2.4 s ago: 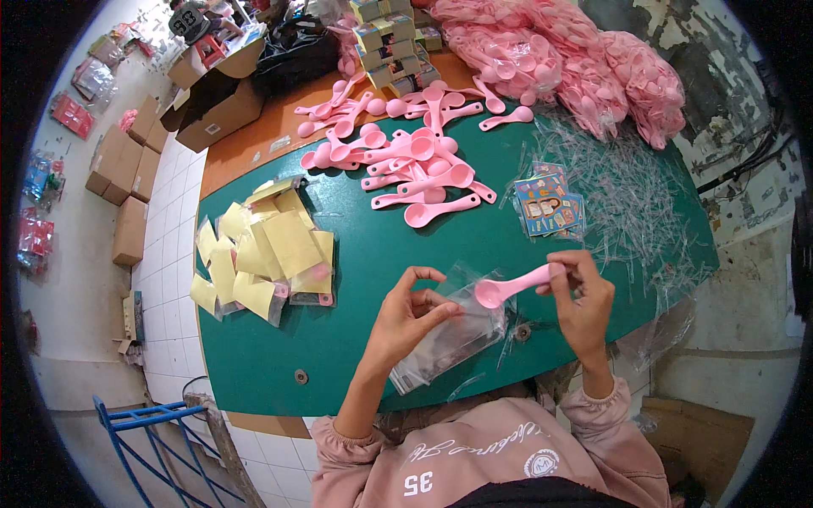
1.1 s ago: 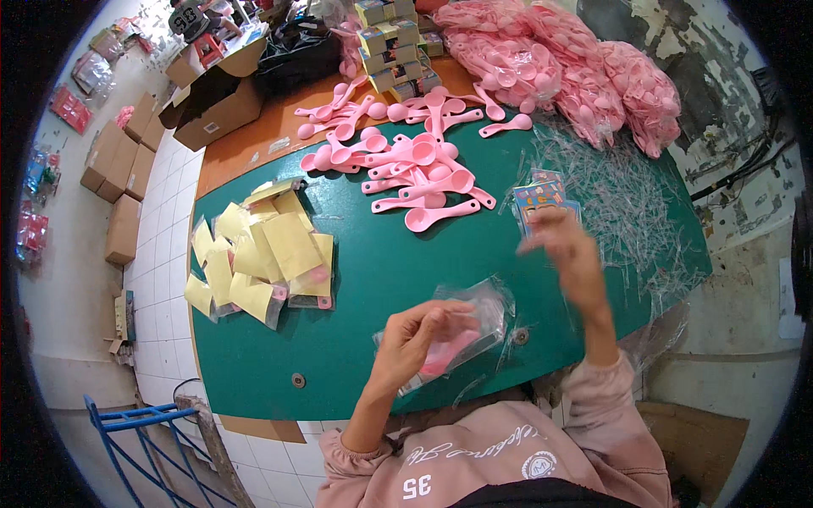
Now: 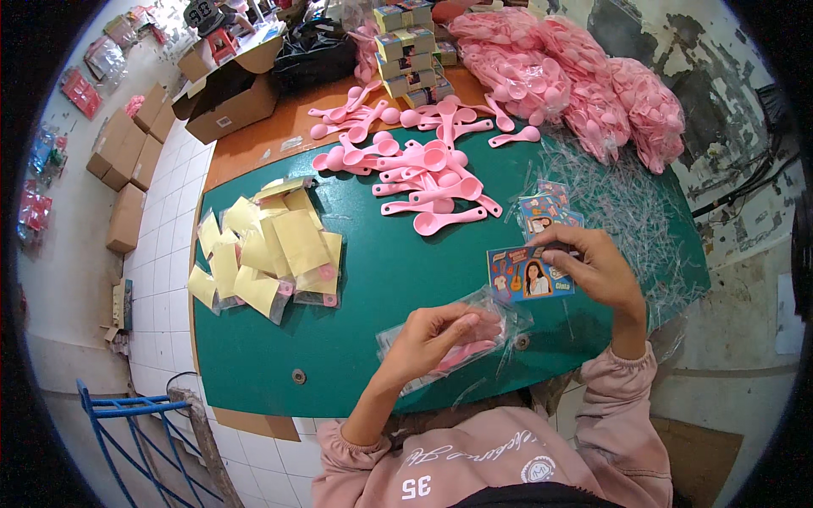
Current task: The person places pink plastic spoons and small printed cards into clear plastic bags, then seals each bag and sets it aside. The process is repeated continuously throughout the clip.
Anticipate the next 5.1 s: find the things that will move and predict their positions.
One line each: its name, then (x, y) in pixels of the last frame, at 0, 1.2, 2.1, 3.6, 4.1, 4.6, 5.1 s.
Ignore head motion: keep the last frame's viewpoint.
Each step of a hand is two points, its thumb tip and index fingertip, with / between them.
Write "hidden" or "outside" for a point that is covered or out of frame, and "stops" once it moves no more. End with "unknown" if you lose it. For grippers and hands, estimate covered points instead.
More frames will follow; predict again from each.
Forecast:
pink plastic spoon: (460, 354) (488, 353) (483, 346) (475, 323) (464, 323) (466, 325) (458, 327)
clear plastic bag: (460, 338) (496, 342) (483, 335) (456, 302) (445, 302) stops
printed card with yellow back: (530, 273) (509, 336) (484, 328) (453, 288) (442, 287) stops
left hand: (474, 316)/(491, 320) (495, 334)/(497, 330) (441, 355)/(438, 302) (455, 352)/(437, 311) (443, 352)/(438, 324) stops
right hand: (552, 257)/(537, 245) (542, 330)/(529, 316) (519, 327)/(521, 313) (467, 374)/(470, 362) (487, 367)/(488, 349) (463, 375)/(462, 364) (536, 331)/(537, 315)

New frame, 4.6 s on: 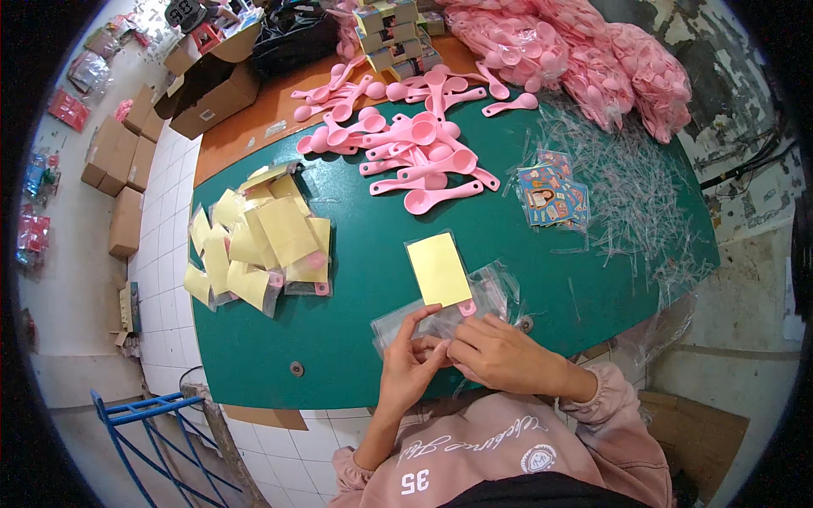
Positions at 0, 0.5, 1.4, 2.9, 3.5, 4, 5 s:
pink plastic spoon: (466, 306) (459, 308) (463, 299) (473, 319) (340, 251) (361, 241) (361, 241)
clear plastic bag: (443, 283) (440, 285) (441, 279) (447, 292) (308, 230) (343, 218) (343, 218)
printed card with yellow back: (438, 269) (437, 270) (437, 265) (443, 285) (302, 226) (339, 212) (339, 212)
pink plastic spoon: (442, 194) (442, 194) (442, 194) (442, 194) (446, 196) (475, 218) (525, 257)
clear plastic bag: hidden hidden hidden hidden (444, 323) (449, 321) (458, 305)
left hand: (446, 342)/(437, 310) (442, 339)/(432, 313) (440, 342)/(416, 302) (441, 336)/(430, 327) (319, 282)/(300, 250) (461, 295)/(458, 273) (457, 290)/(448, 273)
right hand: (463, 362)/(461, 350) (539, 314)/(539, 297) (592, 262)/(595, 257) (482, 308)/(489, 303) (475, 217)/(471, 199) (499, 232)/(497, 216) (559, 240)/(571, 227)

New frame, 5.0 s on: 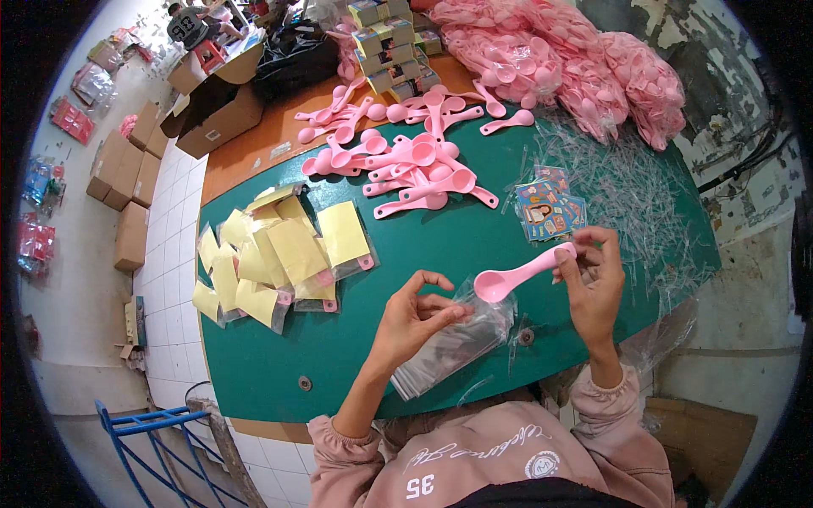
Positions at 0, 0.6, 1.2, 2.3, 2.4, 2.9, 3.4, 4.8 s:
pink plastic spoon: (522, 273) (495, 308) (457, 331) (476, 352) (479, 346) (468, 335) (463, 347) (468, 321)
clear plastic bag: (460, 320) (464, 330) (463, 324) (475, 338) (478, 338) (475, 320) (453, 304) (449, 308)
printed card with yellow back: (541, 216) (541, 216) (545, 216) (503, 317) (500, 323) (471, 317) (447, 289) (441, 292)
left hand: (458, 306)/(450, 290) (474, 322)/(476, 325) (449, 288)/(472, 281) (489, 326)/(479, 267) (478, 330)/(464, 267) (428, 342)/(432, 312) (443, 348)/(419, 316) (448, 359)/(422, 321)
right hand: (556, 254)/(568, 241) (520, 280)/(526, 272) (554, 216)/(564, 193) (508, 322)/(501, 301) (507, 329)/(507, 310) (496, 315)/(499, 305) (482, 366)/(466, 336) (541, 362)/(542, 350)

